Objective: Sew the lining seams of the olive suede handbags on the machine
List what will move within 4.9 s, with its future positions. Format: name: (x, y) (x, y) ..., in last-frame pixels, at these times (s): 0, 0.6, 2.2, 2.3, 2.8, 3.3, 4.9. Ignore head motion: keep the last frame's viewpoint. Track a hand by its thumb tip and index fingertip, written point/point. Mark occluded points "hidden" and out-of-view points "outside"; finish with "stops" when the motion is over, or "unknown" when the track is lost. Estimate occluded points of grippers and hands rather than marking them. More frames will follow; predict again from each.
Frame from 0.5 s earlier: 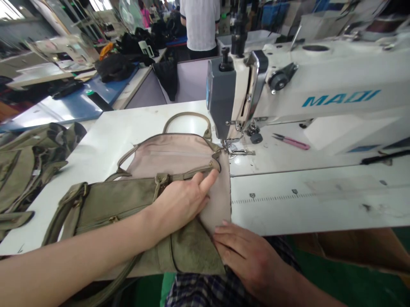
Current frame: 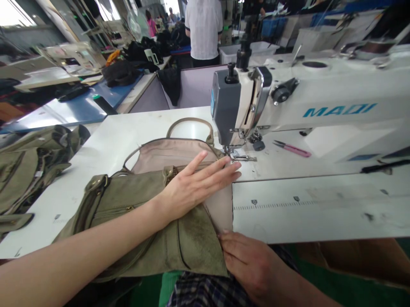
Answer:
olive suede handbag with pink lining: (154, 200) (164, 203) (170, 180) (171, 184) (174, 185) (174, 186) (170, 177)
left hand: (211, 183)/(231, 173) (206, 200)/(221, 181) (233, 232)/(226, 225) (232, 219)/(231, 213) (206, 193)/(226, 176) (195, 198)/(223, 172) (230, 247)/(224, 242)
right hand: (229, 263)/(205, 256) (237, 248)/(227, 258) (237, 192)/(221, 195) (246, 199)/(225, 196) (239, 183)/(229, 174) (234, 184)/(226, 186) (238, 213)/(219, 211)

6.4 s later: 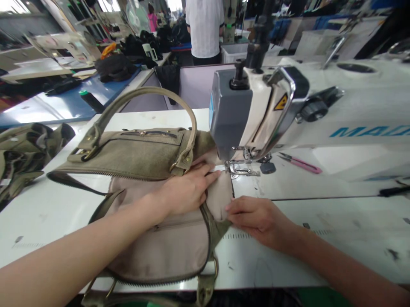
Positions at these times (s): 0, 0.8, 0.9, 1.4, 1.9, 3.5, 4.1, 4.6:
olive suede handbag with pink lining: (151, 188) (153, 190) (153, 188) (161, 173) (166, 159) (139, 92) hidden hidden
olive suede handbag with pink lining: (8, 166) (8, 166) (8, 166) (8, 166) (8, 166) (8, 166) outside hidden
left hand: (203, 189)/(220, 171) (199, 268)/(221, 223) (197, 255)/(221, 224) (203, 215)/(222, 203) (204, 186)/(218, 176) (133, 137)/(152, 126) outside unknown
right hand: (232, 221)/(227, 228) (243, 231)/(230, 230) (244, 232)/(231, 230) (238, 218)/(224, 210) (236, 199)/(226, 181) unknown

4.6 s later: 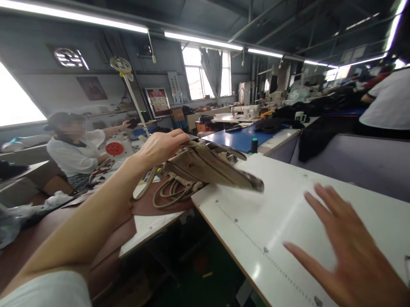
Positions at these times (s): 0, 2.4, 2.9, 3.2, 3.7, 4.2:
olive suede handbag with pink lining: (208, 166) (266, 258) (255, 228) (262, 233) (269, 269) (273, 269)
left hand: (181, 149)/(187, 145) (351, 265)/outside (356, 305)/(344, 283) (343, 269)/(384, 273) outside outside

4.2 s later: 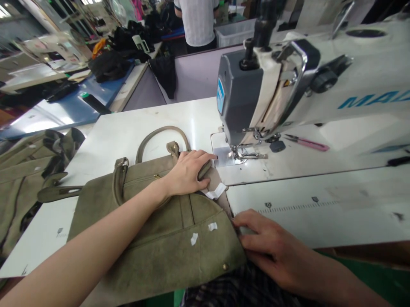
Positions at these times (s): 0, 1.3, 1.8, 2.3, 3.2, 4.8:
olive suede handbag with pink lining: (157, 226) (157, 230) (159, 209) (181, 194) (174, 183) (178, 194)
left hand: (207, 179)/(217, 159) (213, 176)/(200, 166) (206, 155)/(200, 153) (226, 152)/(223, 146) (226, 149)/(228, 143) (225, 150)/(226, 147)
right hand: (245, 246)/(238, 261) (236, 250)/(217, 242) (231, 211)/(216, 210) (258, 209)/(236, 210) (255, 209)/(234, 210) (258, 212)/(240, 206)

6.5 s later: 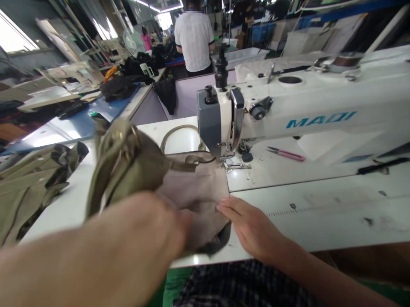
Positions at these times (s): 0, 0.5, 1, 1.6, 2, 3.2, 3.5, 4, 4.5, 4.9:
olive suede handbag with pink lining: (154, 183) (160, 187) (167, 237) (163, 241) (160, 239) (161, 238) (161, 239) (161, 239) (164, 238) (170, 219)
right hand: (237, 219)/(215, 211) (231, 241)/(214, 237) (237, 249)/(213, 236) (250, 254)/(230, 252) (251, 263)/(231, 260) (245, 241)/(224, 228) (237, 244)/(217, 242) (239, 245)/(225, 243) (251, 268)/(228, 259) (245, 245)/(227, 238)

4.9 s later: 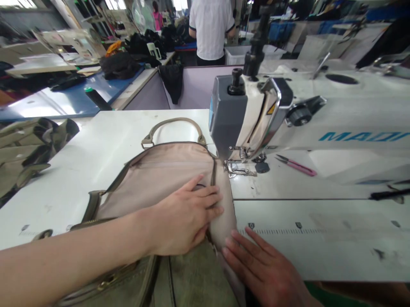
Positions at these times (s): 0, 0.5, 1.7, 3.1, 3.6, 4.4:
olive suede handbag with pink lining: (160, 226) (155, 201) (146, 204) stops
left hand: (210, 227)/(226, 209) (212, 204)/(220, 193) (198, 300)/(183, 282) (189, 204)/(220, 181) (191, 204)/(220, 180) (189, 204)/(221, 186)
right hand: (245, 269)/(224, 254) (236, 236)/(219, 222) (229, 196)/(215, 186) (235, 213)/(228, 193) (229, 213)/(214, 202) (233, 268)/(215, 237)

